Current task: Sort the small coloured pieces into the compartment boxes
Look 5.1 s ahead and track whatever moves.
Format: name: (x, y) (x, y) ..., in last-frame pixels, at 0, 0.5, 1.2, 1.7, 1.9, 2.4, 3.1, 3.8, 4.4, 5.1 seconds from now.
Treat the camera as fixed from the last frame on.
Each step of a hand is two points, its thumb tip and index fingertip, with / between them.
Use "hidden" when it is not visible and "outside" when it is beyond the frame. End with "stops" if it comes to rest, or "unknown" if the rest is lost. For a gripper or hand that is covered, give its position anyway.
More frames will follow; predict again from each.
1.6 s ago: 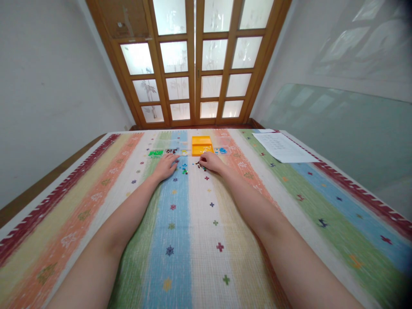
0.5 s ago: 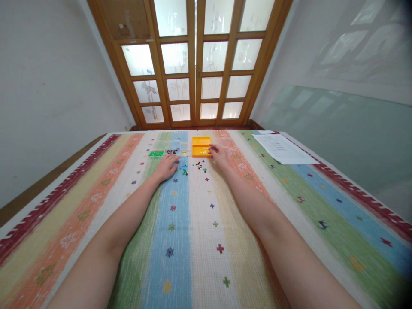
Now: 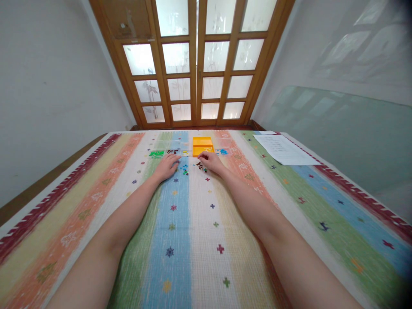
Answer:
small white piece: hidden (188, 172) (194, 160) (207, 148) hidden hidden hidden hidden hidden hidden
small blue piece: hidden hidden hidden hidden hidden hidden (195, 162) (223, 141) hidden hidden
left hand: (178, 164)/(182, 158) (177, 164)/(182, 159) (178, 164)/(182, 160) (180, 167)/(186, 164) (182, 168)/(188, 166) stops
right hand: (201, 159)/(199, 160) (189, 174)/(188, 173) (194, 163)/(193, 163) (208, 149)/(206, 145) (207, 150)/(208, 141) (206, 154)/(202, 153) (196, 161)/(194, 162) (225, 143)/(222, 142) (216, 152)/(213, 152) (206, 171)/(206, 169)

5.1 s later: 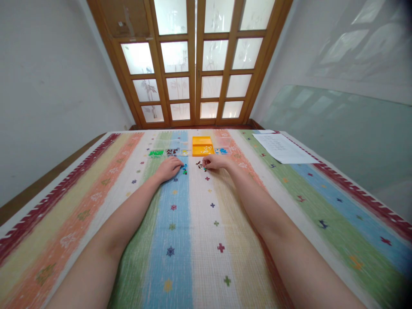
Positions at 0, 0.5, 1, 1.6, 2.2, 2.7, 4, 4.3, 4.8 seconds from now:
small grey-blue piece: (203, 164) (204, 164) (202, 163) (201, 160) (220, 145) hidden (222, 146) (222, 146) hidden
right hand: (205, 170)/(205, 168) (208, 169)/(206, 169) (207, 170)/(205, 169) (203, 164)/(204, 164) (220, 144)/(219, 143) unknown

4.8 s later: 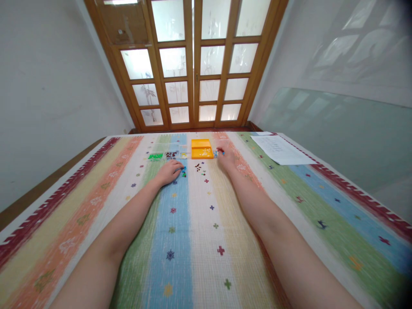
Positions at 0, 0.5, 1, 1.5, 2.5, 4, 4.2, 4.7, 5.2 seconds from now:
small blue piece: hidden hidden hidden (190, 168) (203, 155) (221, 150) hidden hidden hidden
right hand: (220, 151)/(216, 149) (200, 161)/(197, 161) (191, 170)/(189, 166) (192, 171)/(189, 172) (205, 157)/(202, 157) (223, 151)/(220, 146) (217, 152)/(214, 148) (194, 165)/(191, 165) (189, 170)/(189, 170)

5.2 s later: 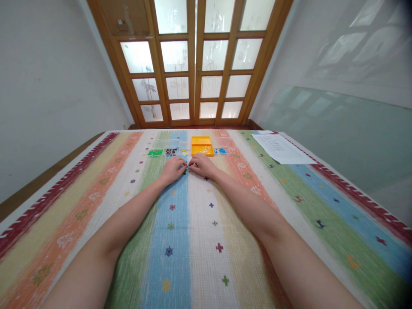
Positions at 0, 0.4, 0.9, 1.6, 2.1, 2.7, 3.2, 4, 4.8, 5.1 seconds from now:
small blue piece: (188, 166) (189, 165) (220, 146) (219, 148) hidden hidden hidden hidden hidden hidden
small green piece: hidden hidden hidden hidden (183, 168) (185, 161) (187, 161) (157, 153) (155, 152) hidden
left hand: (186, 167)/(187, 168) (187, 167)/(188, 167) (184, 171)/(187, 172) (182, 172)/(187, 172) (181, 170)/(183, 170) (185, 162)/(185, 162) (186, 162)/(185, 163) (157, 153)/(158, 154) (155, 153)/(155, 152) (177, 166)/(180, 166)
right hand: (189, 168)/(189, 167) (190, 166)/(190, 167) (221, 146)/(220, 148) (221, 147)/(219, 149) (212, 151)/(210, 152) (194, 158)/(193, 158) (191, 161)/(191, 162) (194, 160)/(193, 161) stops

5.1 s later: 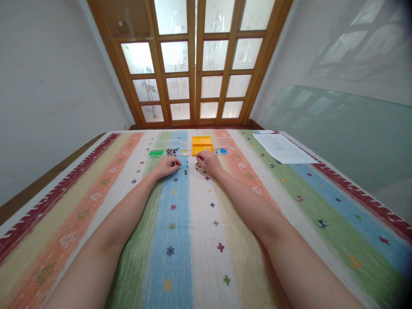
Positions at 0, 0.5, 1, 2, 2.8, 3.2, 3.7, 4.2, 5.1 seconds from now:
small green piece: (185, 171) (185, 169) (178, 160) (161, 152) hidden hidden hidden hidden hidden
small green piece: (186, 173) (186, 173) (186, 173) (186, 173) (186, 173) (186, 173) (187, 171) (185, 164) (156, 151)
left hand: (178, 166)/(181, 166) (183, 173)/(185, 172) (177, 167)/(177, 167) (163, 154)/(164, 154) (168, 158)/(171, 156) (184, 172)/(189, 172) (186, 172)/(188, 173) (183, 168)/(186, 168) (157, 155)/(155, 147)

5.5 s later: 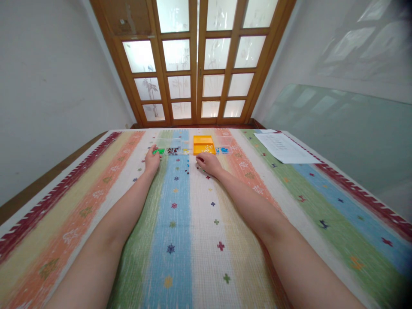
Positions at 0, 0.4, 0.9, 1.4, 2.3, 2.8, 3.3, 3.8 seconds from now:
small dark piece: hidden hidden hidden (188, 167) (182, 159) (169, 153) hidden hidden
left hand: (159, 153)/(158, 146) (184, 169)/(186, 169) (184, 169)/(185, 170) (186, 170)/(190, 170) (181, 162)/(182, 162) (168, 156)/(167, 146) (185, 169)/(188, 166) (188, 173)/(190, 172)

